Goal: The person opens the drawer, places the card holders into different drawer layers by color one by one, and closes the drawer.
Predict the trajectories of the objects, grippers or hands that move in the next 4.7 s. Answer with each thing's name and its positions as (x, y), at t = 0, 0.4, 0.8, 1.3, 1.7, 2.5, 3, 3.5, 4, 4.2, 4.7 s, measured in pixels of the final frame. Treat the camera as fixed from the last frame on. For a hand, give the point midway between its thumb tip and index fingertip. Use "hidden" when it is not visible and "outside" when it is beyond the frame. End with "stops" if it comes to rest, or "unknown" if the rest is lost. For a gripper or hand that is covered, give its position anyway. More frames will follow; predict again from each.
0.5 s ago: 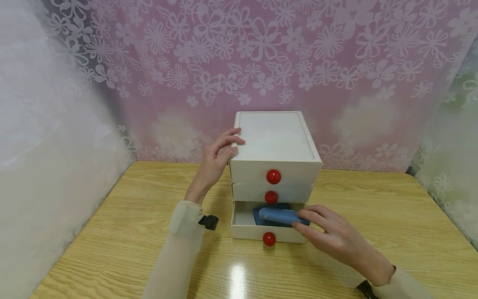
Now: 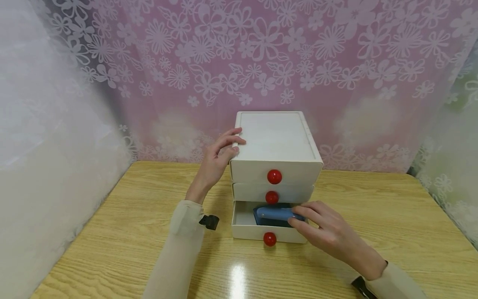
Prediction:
right hand: (298, 225) (295, 221) (292, 221) (290, 223) (287, 235) (278, 245) (275, 242) (276, 240) stops

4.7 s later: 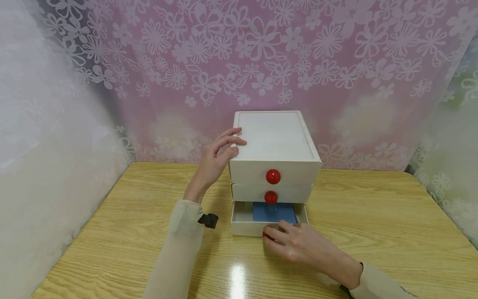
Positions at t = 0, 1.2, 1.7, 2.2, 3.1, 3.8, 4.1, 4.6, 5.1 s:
white drawer with red knob: (269, 223) (269, 220) (270, 219) (270, 218) (269, 216) stops
right hand: (275, 238) (274, 235) (273, 233) (275, 233) (275, 231) (273, 232) (275, 229) (274, 226) (275, 224)

